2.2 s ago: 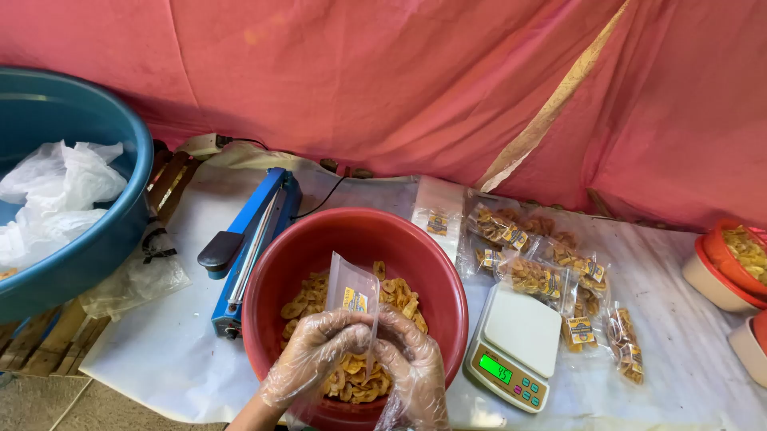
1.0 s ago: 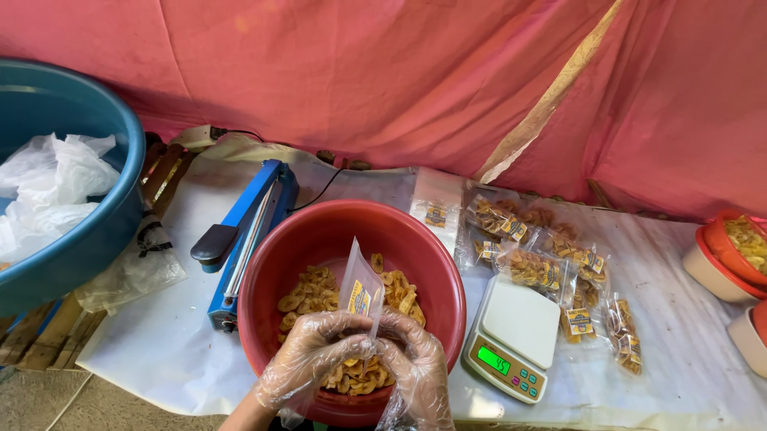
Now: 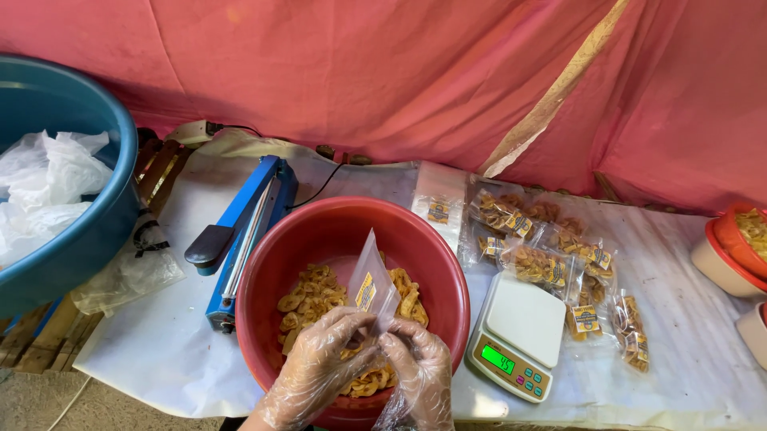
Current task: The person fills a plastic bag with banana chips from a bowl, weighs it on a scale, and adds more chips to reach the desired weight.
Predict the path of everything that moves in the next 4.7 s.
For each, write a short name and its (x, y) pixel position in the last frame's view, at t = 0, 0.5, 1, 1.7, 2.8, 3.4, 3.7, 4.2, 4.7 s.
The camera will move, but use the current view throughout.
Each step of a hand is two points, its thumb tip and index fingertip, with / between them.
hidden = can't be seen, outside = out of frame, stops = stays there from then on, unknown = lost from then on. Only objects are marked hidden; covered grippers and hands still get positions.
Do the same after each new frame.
clear plastic bag with yellow label: (372, 287) (390, 301) (398, 307) (402, 307) (353, 279) (353, 295) (351, 290) (356, 276) (367, 293)
left hand: (376, 353)/(374, 320) (378, 360)/(376, 325) (382, 367)/(386, 328) (384, 369)/(389, 331) (366, 335)/(368, 333) (356, 340)/(356, 334) (358, 344)/(354, 336) (356, 321)/(351, 320) (376, 347)/(374, 337)
right hand: (385, 342)/(383, 324) (386, 340)/(382, 330) (388, 341)/(383, 334) (386, 341)/(381, 339) (378, 329)/(387, 325) (371, 333)/(363, 323) (371, 324)/(365, 321) (378, 315)/(378, 311) (402, 302)/(360, 304)

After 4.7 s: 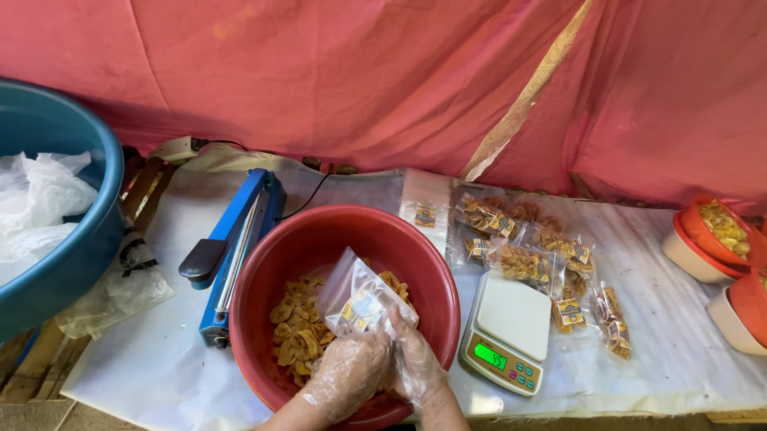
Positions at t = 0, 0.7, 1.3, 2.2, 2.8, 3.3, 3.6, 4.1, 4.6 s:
left hand: (373, 353)/(371, 343) (314, 303)/(320, 299) (302, 308)/(310, 306) (366, 339)/(373, 323) (365, 339)/(370, 328) (360, 336)/(352, 320) (328, 320)/(329, 310) (313, 311)/(312, 303) (312, 315)/(310, 313)
right hand: (397, 306)/(356, 311) (423, 332)/(404, 311) (417, 330)/(401, 315) (375, 331)/(374, 303) (368, 337)/(360, 318) (362, 335)/(360, 303) (400, 319)/(410, 301) (391, 335)/(397, 318) (395, 332)/(393, 310)

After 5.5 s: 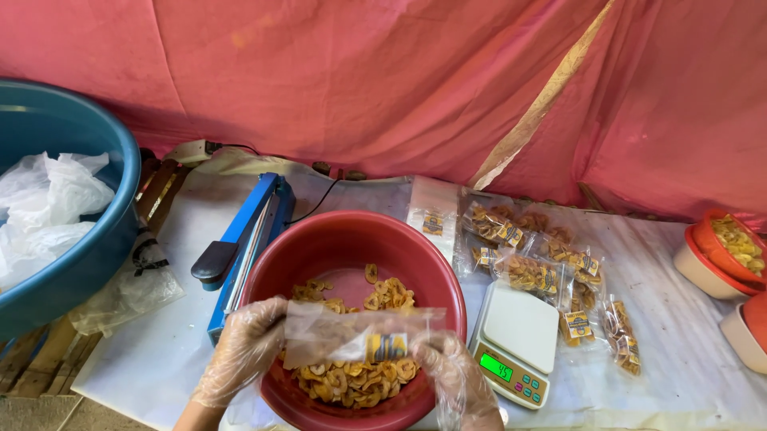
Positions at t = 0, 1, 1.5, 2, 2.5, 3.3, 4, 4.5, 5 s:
clear plastic bag with yellow label: (363, 334) (360, 325) (359, 326) (345, 335) (340, 316) (345, 304) stops
handful of banana chips: hidden hidden hidden hidden hidden (405, 309) (385, 297) hidden hidden
left hand: (295, 327)/(308, 317) (298, 331)/(289, 327) (292, 343)/(302, 319) (301, 357)/(330, 243) (370, 342)/(405, 240) (359, 340)/(359, 260) (370, 339)/(369, 266) (365, 339)/(358, 262) (358, 336)/(353, 257)
right hand: (421, 345)/(417, 341) (404, 353)/(392, 346) (424, 348)/(414, 345) (406, 364)/(395, 358) (419, 345)/(402, 312) (403, 329)/(398, 315) (386, 310)/(386, 272) (376, 361)/(364, 305) (407, 302)/(402, 291)

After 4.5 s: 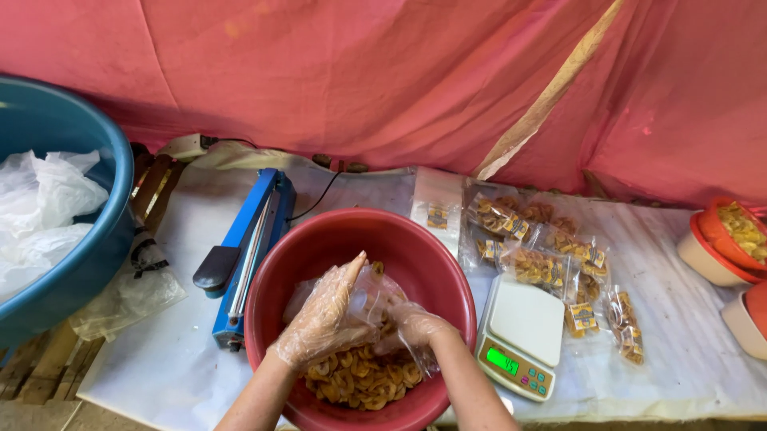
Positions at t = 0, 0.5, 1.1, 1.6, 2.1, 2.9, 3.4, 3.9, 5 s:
clear plastic bag with yellow label: (348, 303) (346, 300) (342, 303) (346, 298) (345, 298) (338, 304) (342, 303) (350, 332) (344, 300)
handful of banana chips: hidden (408, 298) (385, 296) hidden hidden hidden hidden hidden hidden
handful of banana chips: hidden hidden hidden hidden (415, 300) (394, 297) (380, 300) hidden hidden
left hand: (370, 337)/(361, 259) (363, 334)/(356, 253) (371, 335)/(363, 257) (366, 336)/(353, 254) (362, 332)/(351, 250) (369, 338)/(367, 257) (370, 338)/(368, 257) (375, 381)/(347, 311) (363, 333)/(368, 256)
right hand: (379, 354)/(366, 298) (411, 297)/(406, 286) (400, 296)/(392, 268) (375, 365)/(371, 330) (427, 294)/(417, 275) (403, 321)/(392, 273) (393, 304)/(387, 281) (378, 297)/(375, 285) (423, 297)/(402, 278)

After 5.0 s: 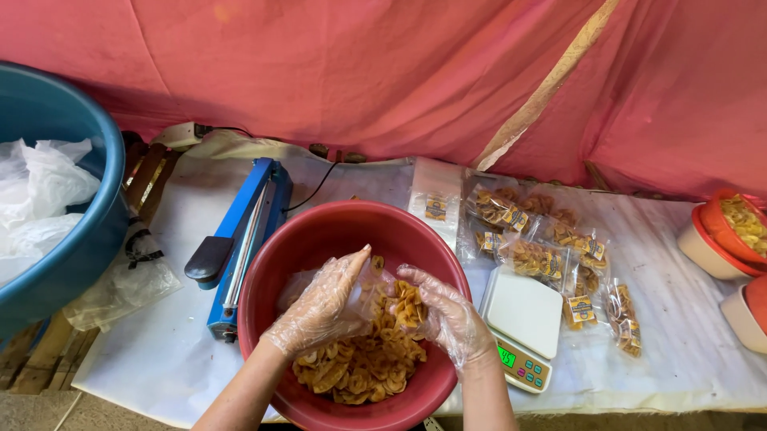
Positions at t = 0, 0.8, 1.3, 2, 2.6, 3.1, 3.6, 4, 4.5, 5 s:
handful of banana chips: (406, 304) (385, 291) hidden hidden hidden hidden hidden hidden hidden hidden
handful of banana chips: hidden hidden hidden (415, 305) (389, 272) (375, 282) (360, 282) (359, 281) (360, 282) hidden
handful of banana chips: hidden hidden hidden hidden hidden hidden hidden hidden (399, 300) (385, 283)
left hand: (361, 326)/(367, 250) (367, 327)/(369, 250) (365, 323)/(363, 246) (364, 321)/(360, 244) (366, 317)/(352, 240) (363, 319)/(352, 239) (359, 315)/(342, 233) (362, 318)/(341, 234) (358, 315)/(349, 236) (365, 326)/(357, 243)
right hand: (422, 291)/(402, 272) (391, 299)/(396, 258) (390, 332)/(392, 278) (413, 312)/(410, 295) (379, 288)/(384, 278) (394, 284)/(386, 261) (383, 266)/(381, 250) (359, 375)/(344, 324) (406, 304)/(403, 293) (403, 285)/(396, 267)

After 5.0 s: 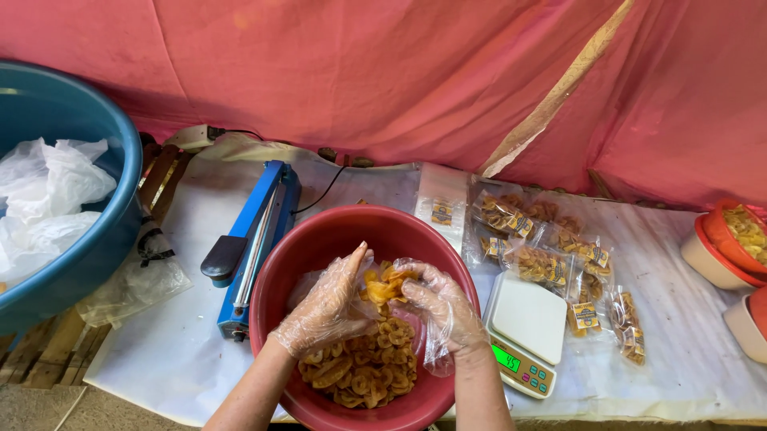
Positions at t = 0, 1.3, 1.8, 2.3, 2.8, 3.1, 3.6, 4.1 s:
clear plastic bag with yellow label: (345, 291) (349, 282) (349, 279) (348, 286) (350, 287) (348, 281) (396, 241) (402, 253)
handful of banana chips: hidden hidden (379, 336) (384, 278) (361, 284) hidden hidden hidden
handful of banana chips: hidden hidden hidden hidden hidden hidden (391, 345) (428, 269)
left hand: (370, 327)/(363, 245) (365, 309)/(334, 229) (364, 313)/(340, 228) (373, 320)/(356, 238) (365, 322)/(352, 241) (364, 310)/(338, 229) (412, 274)/(381, 184) (410, 288)/(396, 204)
right hand: (408, 287)/(402, 270) (361, 274)/(360, 278) (372, 357)/(373, 326) (381, 290)/(378, 261) (391, 291)/(389, 270) (385, 360)/(380, 323) (394, 364)/(384, 332) (441, 272)/(439, 255)

